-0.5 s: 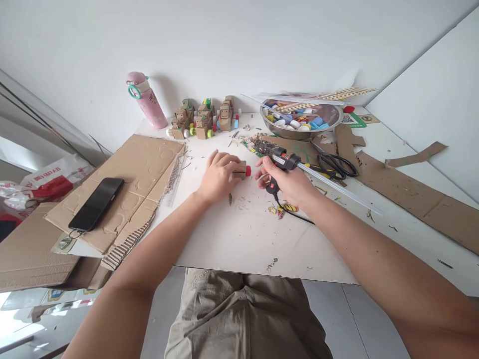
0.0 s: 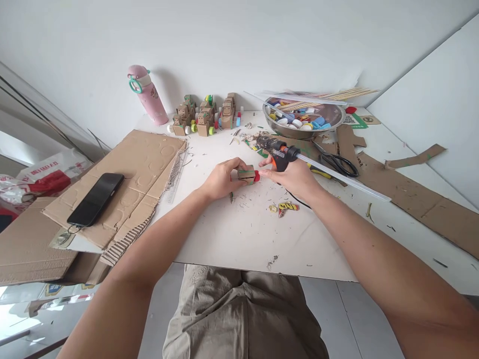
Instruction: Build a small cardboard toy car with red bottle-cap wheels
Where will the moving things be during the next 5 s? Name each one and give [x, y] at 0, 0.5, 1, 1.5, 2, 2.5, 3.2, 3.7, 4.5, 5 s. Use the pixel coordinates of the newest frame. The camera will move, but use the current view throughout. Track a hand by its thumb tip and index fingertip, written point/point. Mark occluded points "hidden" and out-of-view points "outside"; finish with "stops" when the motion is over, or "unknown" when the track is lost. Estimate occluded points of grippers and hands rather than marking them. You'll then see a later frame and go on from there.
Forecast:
black hot glue gun: [278, 153] [271, 151] [284, 153] [269, 163] [268, 163] [269, 163] [270, 163] [269, 163] [271, 166] [275, 167]
left hand: [243, 184]/[244, 173] [247, 184]/[238, 166] [247, 184]/[238, 162] stops
right hand: [250, 173]/[262, 167] [242, 166]/[258, 165] [261, 158]/[265, 172] [249, 171]/[269, 180] [250, 171]/[271, 181] [253, 170]/[269, 180] [253, 170]/[262, 176] [251, 170]/[263, 178] [252, 171]/[271, 181] [250, 172]/[279, 181]

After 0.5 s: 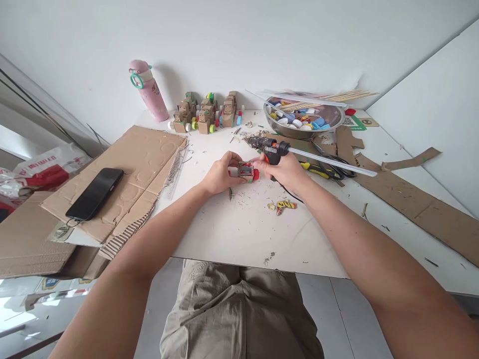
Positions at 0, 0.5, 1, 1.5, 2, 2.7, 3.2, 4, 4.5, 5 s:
black hot glue gun: [270, 150] [283, 151] [268, 161] [267, 162] [268, 161] [269, 162] [268, 161] [270, 164] [274, 165] [280, 164]
right hand: [242, 164]/[257, 164] [261, 156]/[264, 170] [248, 169]/[268, 179] [250, 169]/[270, 179] [252, 168]/[268, 178] [252, 168]/[261, 175] [251, 168]/[262, 177] [251, 168]/[270, 179] [250, 169]/[277, 180] [259, 172]/[283, 180]

